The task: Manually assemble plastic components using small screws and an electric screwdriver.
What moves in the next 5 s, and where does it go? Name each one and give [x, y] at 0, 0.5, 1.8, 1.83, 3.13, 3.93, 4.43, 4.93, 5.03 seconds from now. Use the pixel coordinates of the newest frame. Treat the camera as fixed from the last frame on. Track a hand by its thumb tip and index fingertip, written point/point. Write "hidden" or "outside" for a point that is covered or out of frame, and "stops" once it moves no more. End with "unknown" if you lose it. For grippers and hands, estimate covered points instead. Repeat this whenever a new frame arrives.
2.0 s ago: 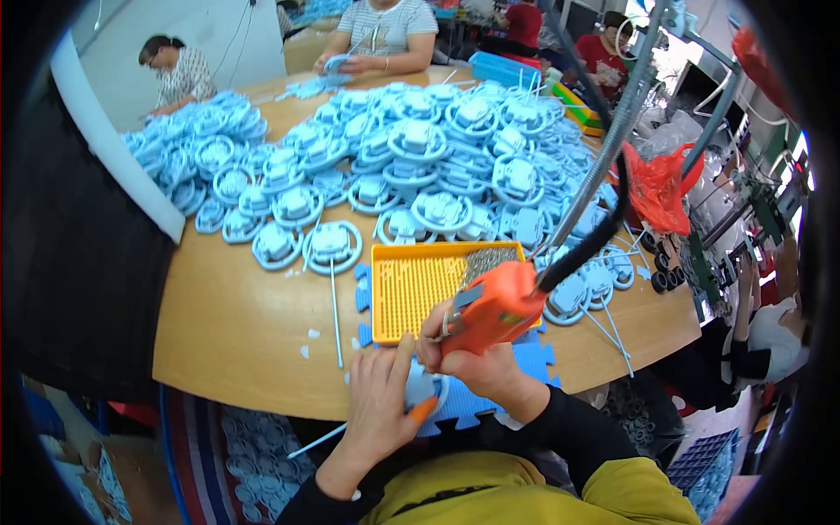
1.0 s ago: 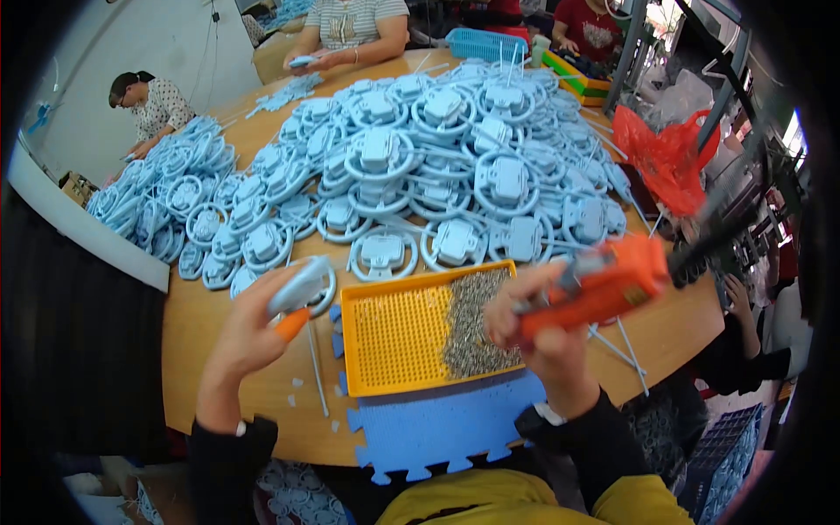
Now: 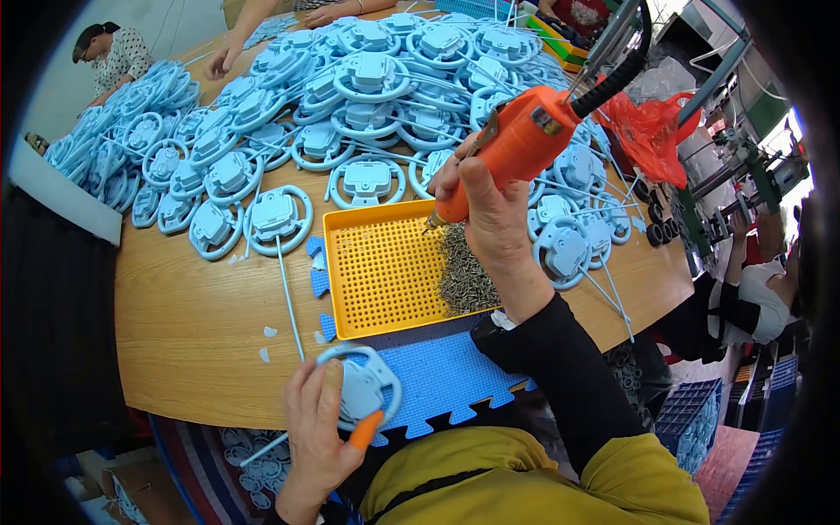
orange electric screwdriver: [509, 151] [598, 236] [549, 357] [546, 355] [643, 392] [600, 358] [559, 343] [621, 294] [618, 212]
light blue toy steering wheel: [357, 387] [414, 370] [413, 372] [413, 371] [411, 371] [413, 368] [413, 368] [322, 434] hidden
left hand: [377, 419]/[339, 362] [424, 390]/[384, 326] [422, 390]/[387, 327] [422, 390]/[387, 328] [430, 393]/[433, 382] [435, 397]/[395, 335] [433, 393]/[393, 329] [350, 447]/[302, 385] [298, 414]/[248, 357]
right hand: [471, 165]/[461, 150] [620, 262]/[536, 199] [480, 440]/[450, 341] [477, 438]/[448, 340] [627, 476]/[522, 391] [568, 444]/[494, 341] [508, 417]/[458, 347] [605, 339]/[534, 287] [570, 236]/[534, 211]

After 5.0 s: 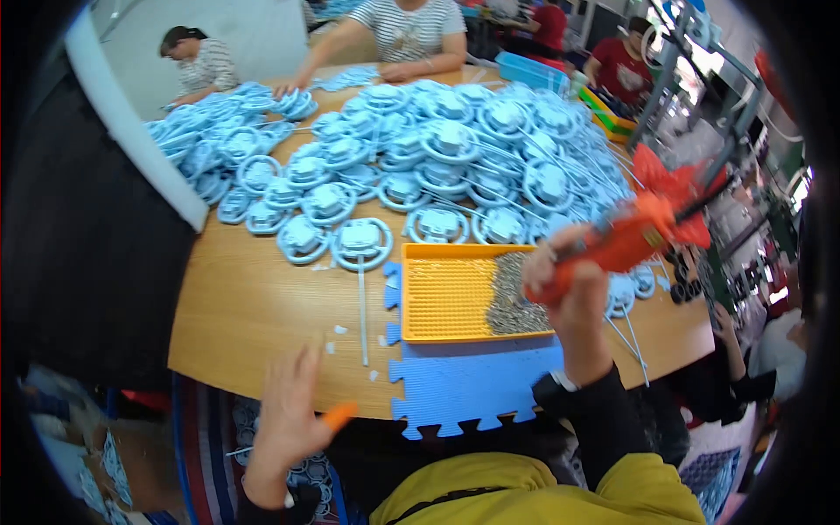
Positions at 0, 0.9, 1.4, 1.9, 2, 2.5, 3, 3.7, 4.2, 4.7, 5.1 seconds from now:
orange electric screwdriver: [606, 247] [540, 207] [604, 230] [560, 333] [556, 337] [624, 280] [623, 273] [544, 211] [541, 213] [557, 320] [536, 337]
light blue toy steering wheel: [360, 243] [353, 303] [455, 384] [454, 385] [452, 385] [330, 418] hidden hidden hidden hidden hidden
light blue toy steering wheel: [437, 226] [437, 226] [437, 226] [437, 226] [437, 226] [437, 226] [440, 235] [423, 387] [434, 391] [444, 383] [443, 385]
left hand: [346, 400]/[318, 342] [350, 328]/[321, 267] [458, 411]/[449, 346] [463, 400]/[451, 338] [463, 400]/[451, 339] [345, 400]/[323, 343] [432, 252]/[457, 211] [436, 415]/[401, 354] [456, 426]/[445, 371] [453, 403]/[433, 339] [455, 405]/[432, 339]
right hand: [571, 261]/[552, 249] [509, 209]/[509, 204] [588, 245]/[556, 219] [520, 382]/[493, 338] [511, 389]/[488, 346] [625, 329]/[565, 292] [612, 298]/[571, 277] [514, 215]/[509, 206] [514, 218]/[513, 210] [551, 366]/[494, 320] [505, 385]/[480, 338]

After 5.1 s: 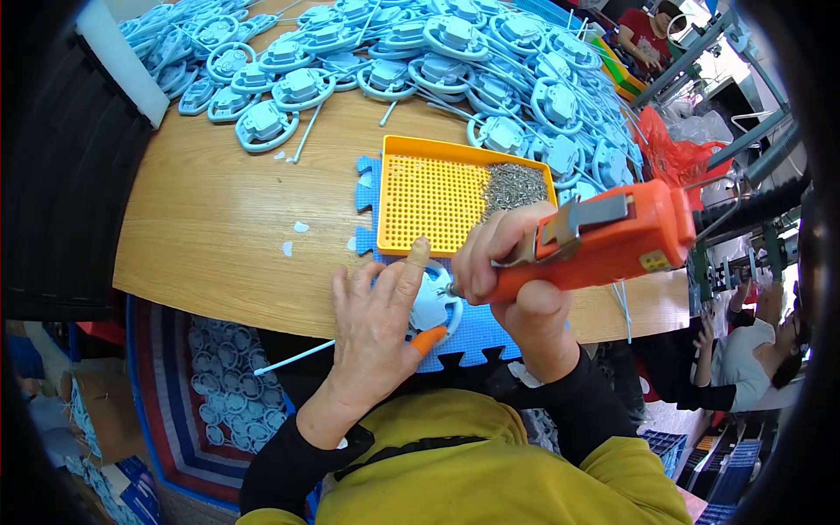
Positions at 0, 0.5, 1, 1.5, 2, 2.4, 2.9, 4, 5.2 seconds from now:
orange electric screwdriver: [584, 243] [611, 188] [630, 197] [673, 180] [687, 205] [689, 230] [687, 202] [698, 240] [524, 245]
light blue toy steering wheel: [429, 302] [261, 384] hidden hidden hidden hidden hidden hidden hidden
light blue toy steering wheel: [455, 37] [455, 37] [455, 37] [455, 37] [455, 37] [455, 37] [455, 37] [395, 321] [401, 332]
left hand: [438, 328]/[422, 240] [303, 346]/[271, 263] [279, 188]/[317, 151] [430, 259]/[429, 145] [440, 286]/[452, 180] [439, 315]/[482, 224] [436, 232]/[472, 133] [392, 374]/[401, 288] [407, 357]/[386, 285]
right hand: [548, 302]/[497, 239] [647, 226]/[558, 185] [650, 236]/[582, 190] [728, 232]/[645, 154] [723, 276]/[640, 193] [711, 304]/[633, 243] [701, 266]/[611, 219] [744, 291]/[673, 231] [499, 315]/[435, 274]

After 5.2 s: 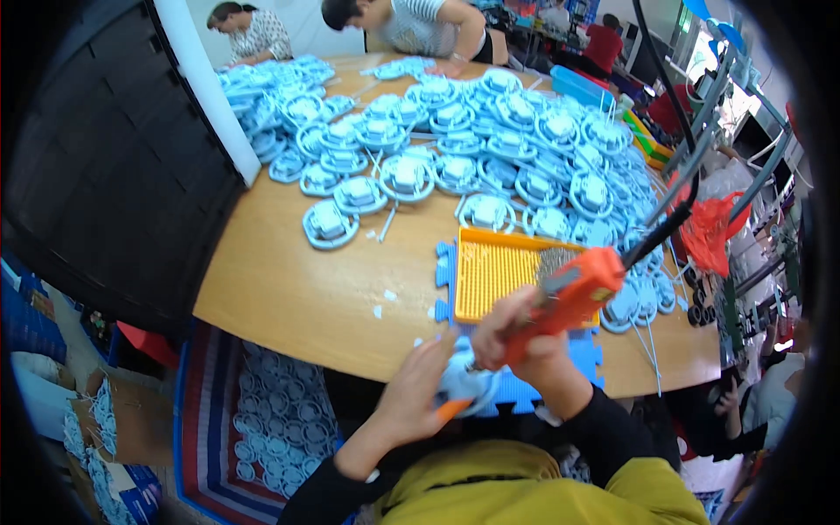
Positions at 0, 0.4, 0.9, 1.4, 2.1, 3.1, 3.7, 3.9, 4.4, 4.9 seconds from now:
orange electric screwdriver: [558, 304] [621, 226] [601, 204] [591, 198] [612, 280] [636, 273] [602, 192] [593, 192] [593, 192] [613, 188]
light blue toy steering wheel: [406, 177] [406, 177] [384, 198] [363, 349] [482, 353] [358, 392] hidden hidden hidden hidden
light blue toy steering wheel: hidden hidden hidden hidden hidden hidden [385, 224] [373, 299] [409, 347] [487, 355]
light blue toy steering wheel: [360, 196] [360, 196] [360, 196] [360, 196] [360, 196] [360, 196] [344, 206] [333, 222] stops
left hand: [467, 400]/[456, 341] [402, 229]/[407, 178] [389, 209]/[382, 153] [372, 348]/[332, 313] [490, 375]/[486, 313] [372, 407]/[344, 329] [387, 248]/[376, 199] [396, 326]/[364, 275] [441, 376]/[391, 325] [495, 401]/[471, 355]
right hand: [542, 344]/[500, 327] [614, 243]/[581, 222] [581, 202]/[572, 197] [568, 199]/[565, 198] [613, 312]/[553, 283] [643, 296]/[594, 276] [585, 190]/[572, 188] [572, 191]/[564, 189] [568, 191]/[564, 192] [593, 186]/[580, 180]

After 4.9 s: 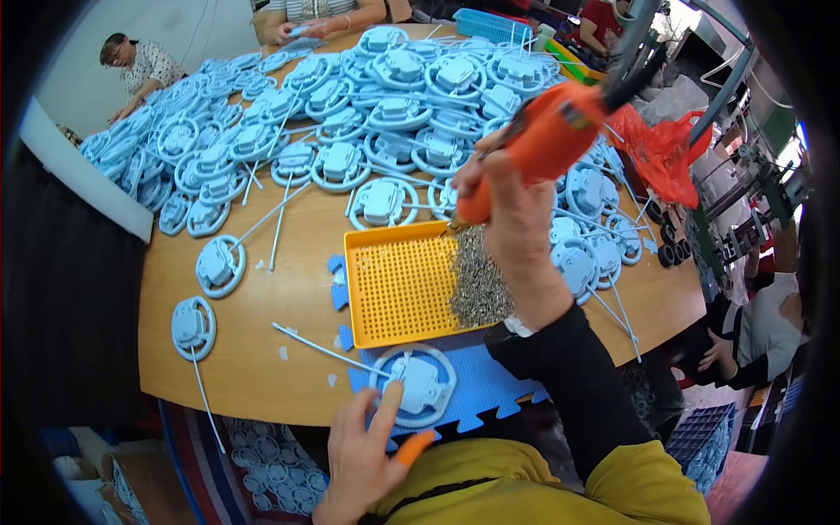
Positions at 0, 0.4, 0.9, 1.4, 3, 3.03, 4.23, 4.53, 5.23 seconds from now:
orange electric screwdriver: [535, 147] [580, 334] [569, 369] [603, 327] [648, 249] [653, 251] [539, 166] [529, 166] [524, 166]
light blue toy steering wheel: [412, 385] [438, 374] [439, 375] [309, 412] hidden hidden hidden hidden hidden
light blue toy steering wheel: [193, 327] [193, 327] [193, 327] [193, 327] hidden hidden [416, 386] [408, 386] [415, 386]
left hand: [432, 435]/[393, 388] [458, 400]/[416, 335] [459, 399]/[427, 333] [333, 422]/[303, 382] [313, 178]/[310, 136] [312, 172]/[307, 130] [389, 419]/[413, 411] [375, 422]/[400, 409] [404, 426]/[405, 389]
right hand: [498, 155]/[487, 142] [587, 400]/[503, 323] [540, 444]/[493, 362] [585, 381]/[528, 343] [672, 313]/[608, 261] [671, 316]/[607, 263] [497, 182]/[487, 164] [494, 176]/[487, 162] [490, 172]/[486, 162]

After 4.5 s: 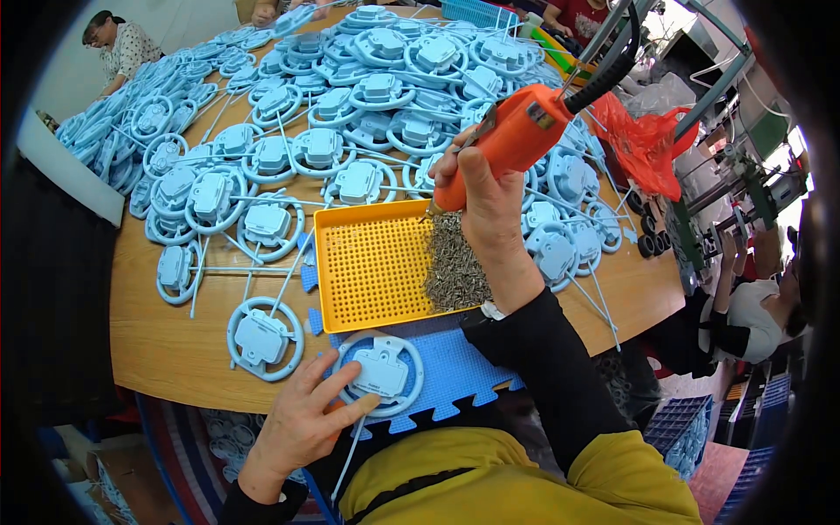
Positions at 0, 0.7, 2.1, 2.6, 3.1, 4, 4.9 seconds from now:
orange electric screwdriver: [505, 144] [499, 144] [539, 322] [577, 359] [571, 367] [508, 329] [511, 337]
left hand: [347, 411]/[373, 397] [377, 415]/[376, 375] [406, 378]/[396, 348] [410, 388]/[412, 374] [409, 387]/[403, 378] [409, 388]/[367, 319] [412, 386]/[382, 337]
right hand: [468, 152]/[461, 140] [464, 148]/[460, 140] [615, 395]/[471, 316] [643, 426]/[506, 356] [629, 439]/[490, 367] [506, 420]/[416, 316] [526, 439]/[419, 337]

